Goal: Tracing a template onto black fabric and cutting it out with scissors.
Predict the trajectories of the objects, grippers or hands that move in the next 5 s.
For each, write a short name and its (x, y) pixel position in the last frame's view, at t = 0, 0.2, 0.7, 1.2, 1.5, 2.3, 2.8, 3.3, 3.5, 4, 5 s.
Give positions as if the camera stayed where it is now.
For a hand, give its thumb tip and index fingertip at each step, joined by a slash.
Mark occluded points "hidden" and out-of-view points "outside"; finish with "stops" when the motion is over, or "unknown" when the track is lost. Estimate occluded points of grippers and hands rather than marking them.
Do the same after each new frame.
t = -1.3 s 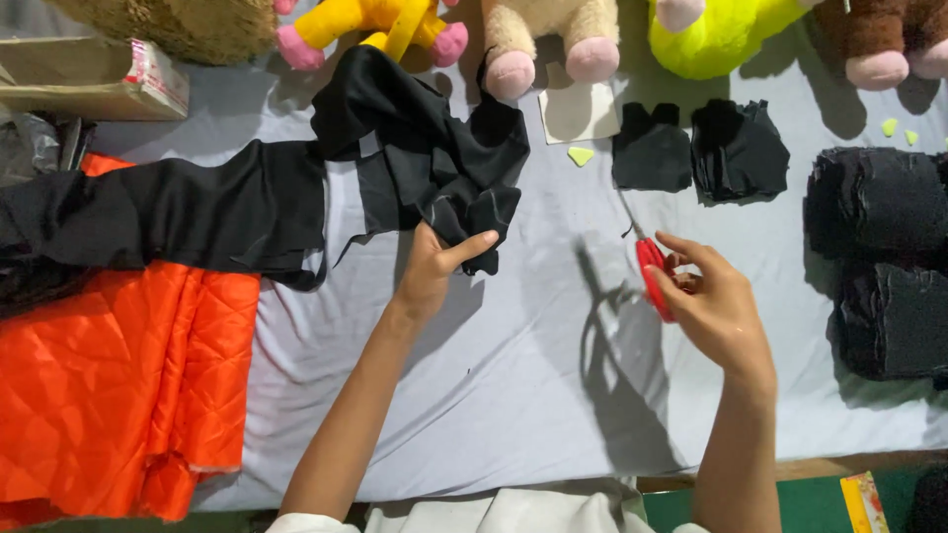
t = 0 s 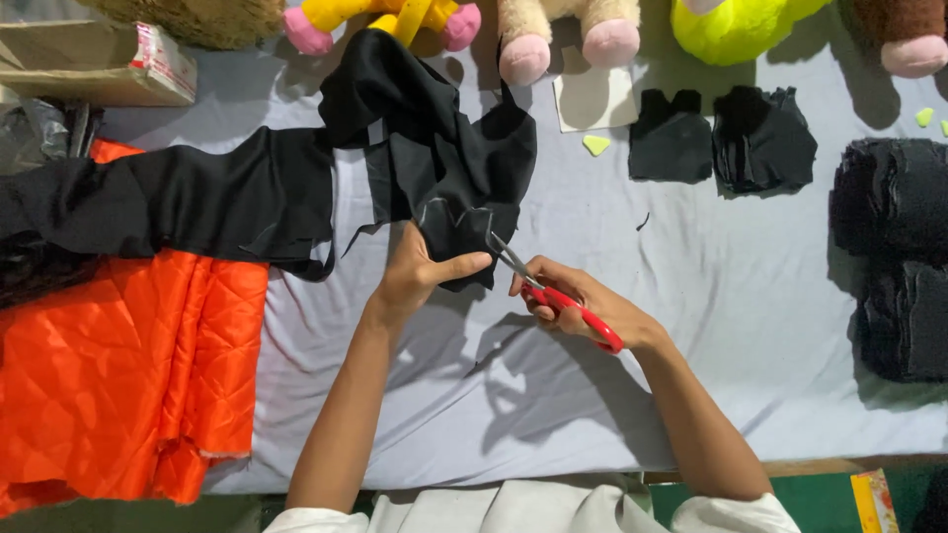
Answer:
left hand: (477, 258)/(478, 220) (483, 265)/(485, 221) (489, 275)/(491, 239) (492, 277)/(494, 247) (492, 276)/(494, 243) (492, 275)/(492, 240) (498, 278)/(500, 248) (509, 277)/(505, 253) (511, 279)/(509, 251) (514, 280)/(510, 248) (513, 276)/(511, 240)
right hand: (553, 315)/(517, 300) (544, 315)/(515, 303) (553, 312)/(520, 319) (552, 309)/(520, 320) (550, 307)/(521, 321) (548, 303)/(523, 320) (551, 302)/(523, 316) stops

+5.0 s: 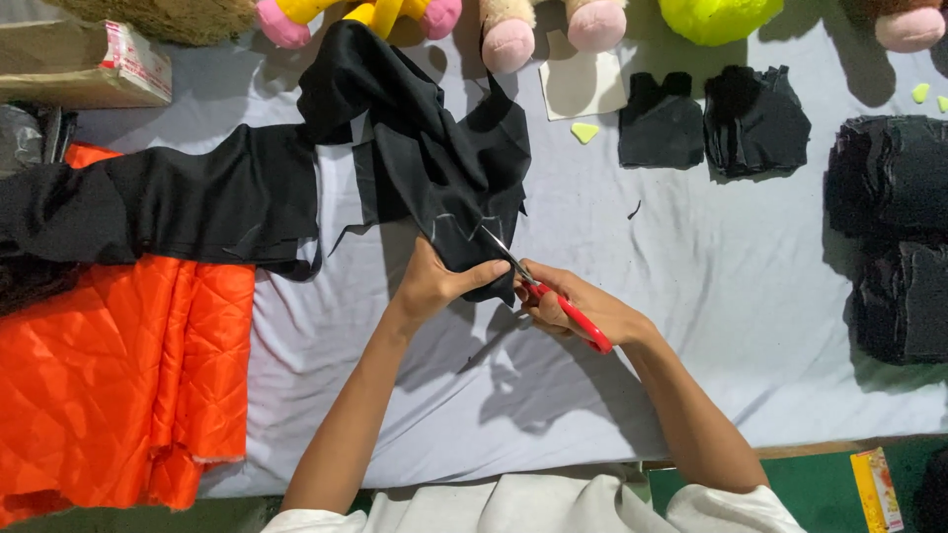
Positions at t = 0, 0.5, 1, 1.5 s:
right hand: (538, 292)/(518, 305) (539, 284)/(513, 304) (539, 277)/(499, 299) (539, 272)/(498, 295)

